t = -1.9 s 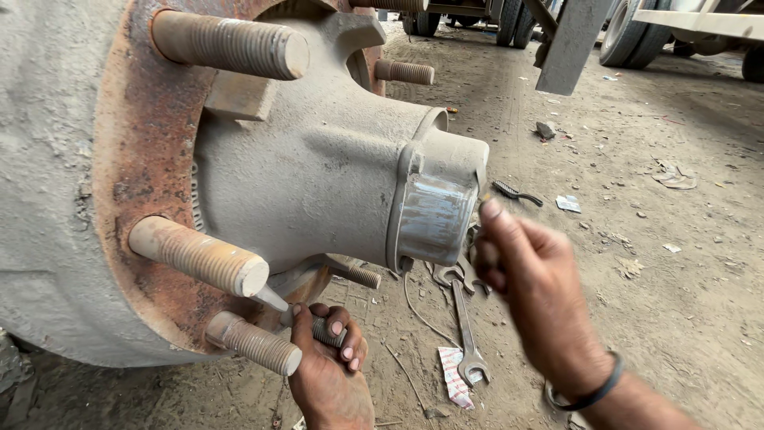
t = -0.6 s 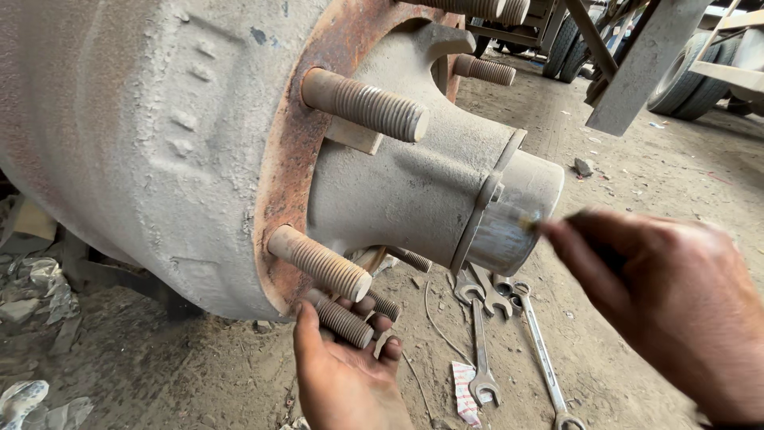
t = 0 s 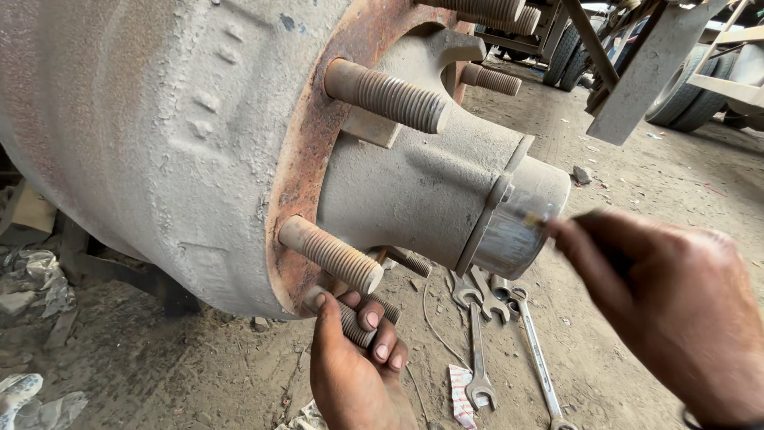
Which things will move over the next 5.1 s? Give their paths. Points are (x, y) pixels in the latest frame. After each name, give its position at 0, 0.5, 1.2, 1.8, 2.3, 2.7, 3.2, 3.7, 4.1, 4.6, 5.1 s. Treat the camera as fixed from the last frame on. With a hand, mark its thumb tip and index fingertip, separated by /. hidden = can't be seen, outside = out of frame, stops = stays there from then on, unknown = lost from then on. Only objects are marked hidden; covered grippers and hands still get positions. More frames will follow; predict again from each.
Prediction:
thin metal scraper blade with yellow band: (535, 221) (519, 244) (578, 223) (553, 214) (593, 223) (583, 211) (547, 210) (536, 219) (594, 215) (590, 215) (601, 211)
left hand: (315, 293)/(353, 301) (311, 296)/(352, 304) (311, 299)/(351, 314) (314, 301)/(351, 307) (315, 302)/(352, 310) (313, 304)/(349, 309) (312, 301)/(351, 310) (314, 303)/(352, 311) (323, 297)/(367, 313) (337, 294)/(373, 292) (343, 294)/(370, 301)
right hand: (567, 246)/(572, 253) (562, 264)/(580, 252) (599, 226)/(614, 222) (594, 231)/(607, 229) (597, 218)/(613, 209) (594, 213)/(612, 208) (581, 229)/(594, 219) (585, 247)/(590, 244) (635, 230)/(621, 212) (626, 243)/(614, 229) (612, 221)/(598, 206)

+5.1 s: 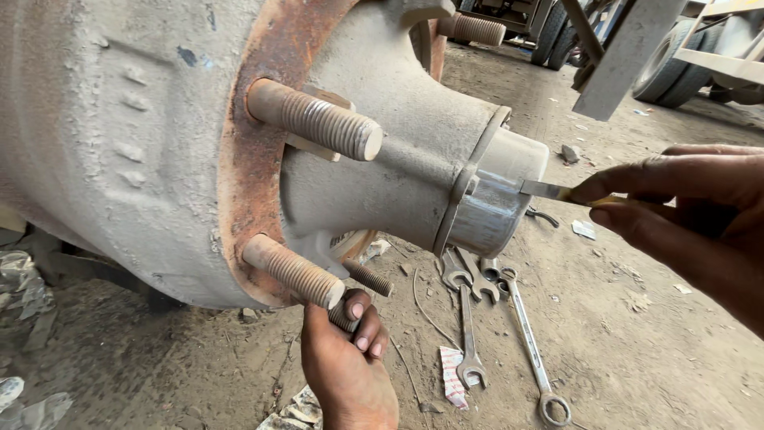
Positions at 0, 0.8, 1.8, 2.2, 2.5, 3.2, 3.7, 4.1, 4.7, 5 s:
thin metal scraper blade with yellow band: (568, 195) (561, 198) (547, 189) (549, 201) (572, 181) (580, 178) (556, 185) (562, 180) (531, 205) (556, 217)
right hand: (579, 205)/(566, 189) (579, 204)/(559, 187) (596, 214)/(585, 190) (582, 226)/(563, 217) (592, 204)/(580, 175) (604, 197)/(594, 171) (580, 205)/(571, 184) (586, 208)/(580, 189) (553, 228)/(535, 207) (582, 235)/(556, 212)

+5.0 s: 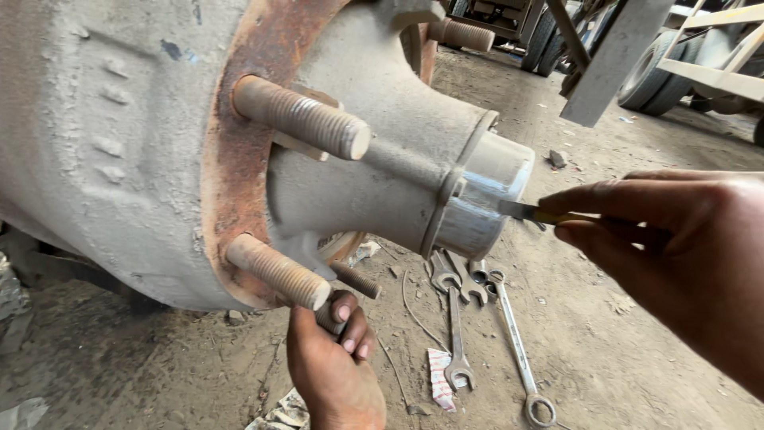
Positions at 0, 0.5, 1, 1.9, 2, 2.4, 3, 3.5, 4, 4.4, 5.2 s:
thin metal scraper blade with yellow band: (543, 215) (544, 196) (527, 191) (516, 189) (517, 204) (527, 179) (550, 188) (542, 182) (512, 185) (502, 208) (554, 203)
grey truck wheel hub and brake drum with studs: (269, 131) (267, 132) (268, 135) (263, 134) (262, 136) (261, 131) (256, 132) (256, 133) (252, 131) (254, 132) (267, 134)
left hand: (297, 293)/(335, 292) (298, 291)/(332, 305) (297, 294)/(332, 304) (298, 296)/(330, 307) (295, 297)/(331, 313) (294, 294)/(332, 312) (294, 294)/(324, 301) (292, 296)/(324, 305) (291, 296)/(323, 301) (294, 297)/(326, 303) (299, 291)/(331, 309)
right hand: (569, 233)/(543, 210) (569, 221)/(558, 203) (554, 220)/(544, 201) (542, 227)/(527, 207) (539, 224)/(529, 206) (574, 212)/(557, 191) (569, 204)/(548, 181) (553, 206)/(541, 189) (532, 216)/(518, 197) (529, 233)/(511, 218) (579, 226)/(574, 210)

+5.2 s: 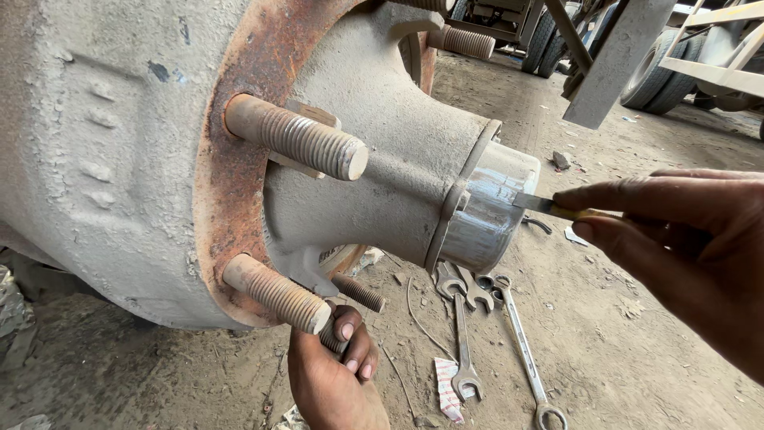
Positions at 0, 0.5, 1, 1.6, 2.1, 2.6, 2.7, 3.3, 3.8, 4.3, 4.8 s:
thin metal scraper blade with yellow band: (561, 211) (566, 210) (550, 206) (547, 217) (562, 217) (544, 213) (544, 213) (535, 208) (534, 203) (520, 197) (544, 199)
left hand: (300, 303)/(332, 322) (299, 305)/(333, 312) (281, 336)/(318, 325) (242, 318)/(296, 302) (244, 314)/(300, 307) (241, 315)/(299, 306) (241, 315)/(299, 306) (239, 316)/(297, 307) (238, 314)/(303, 310) (239, 319)/(297, 312) (237, 324)/(293, 313)
right hand: (587, 235)/(582, 219) (585, 232)/(577, 212) (580, 234)/(569, 213) (573, 244)/(552, 220) (579, 236)/(568, 221) (563, 242)/(549, 223) (563, 241)/(545, 219) (546, 232)/(521, 208) (548, 224)/(535, 206) (557, 231)/(551, 216) (567, 225)/(550, 203)

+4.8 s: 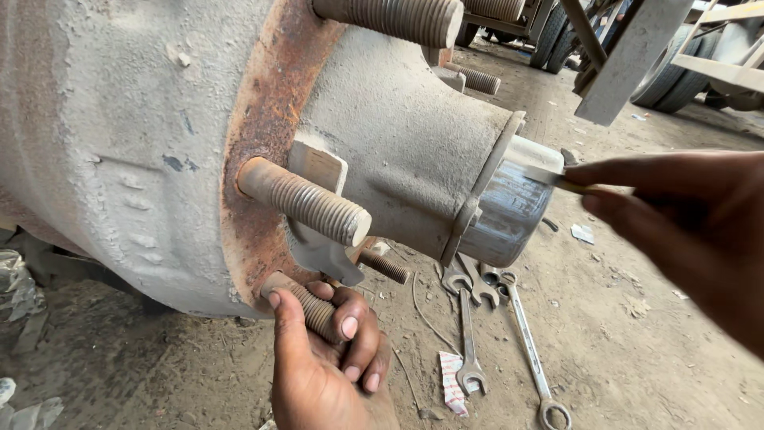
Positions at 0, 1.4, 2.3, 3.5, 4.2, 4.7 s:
thin metal scraper blade with yellow band: (571, 185) (564, 187) (555, 216) (535, 245) (541, 233) (519, 263)
right hand: (594, 210)/(577, 189) (594, 218)/(583, 203) (582, 243)/(567, 218) (571, 265)/(563, 256) (569, 262)/(565, 248) (543, 277)/(537, 263)

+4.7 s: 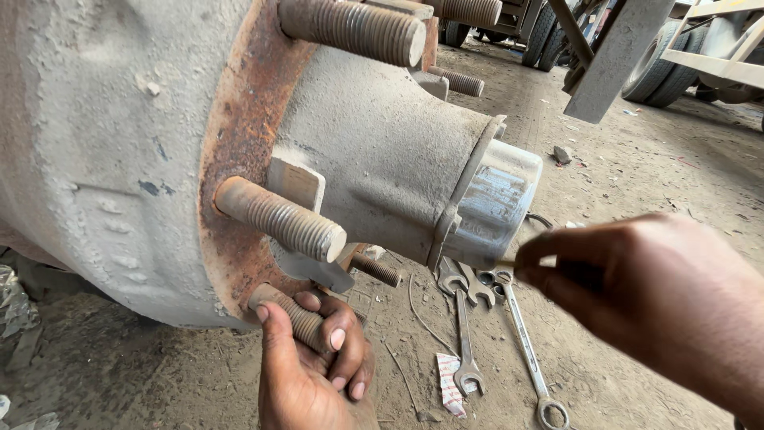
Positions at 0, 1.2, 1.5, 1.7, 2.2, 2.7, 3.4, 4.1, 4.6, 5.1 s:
thin metal scraper blade with yellow band: (504, 263) (535, 200) (520, 203) (548, 215) (535, 207) (519, 205) (511, 203) (547, 214) (514, 203) (502, 199)
left hand: (252, 308)/(314, 299) (290, 310)/(337, 270) (292, 311)/(338, 271) (298, 310)/(341, 278) (294, 309)/(334, 303) (292, 310)/(338, 283) (292, 310)/(336, 276) (289, 313)/(336, 285) (291, 311)/(335, 285) (293, 309)/(334, 303)
right hand: (527, 277)/(522, 262) (562, 222)/(558, 211) (557, 235)/(550, 221) (554, 223)/(546, 206) (561, 226)/(557, 215) (554, 232)/(547, 218) (558, 240)/(549, 223) (569, 228)/(562, 209) (558, 235)/(546, 217) (545, 226)/(528, 205)

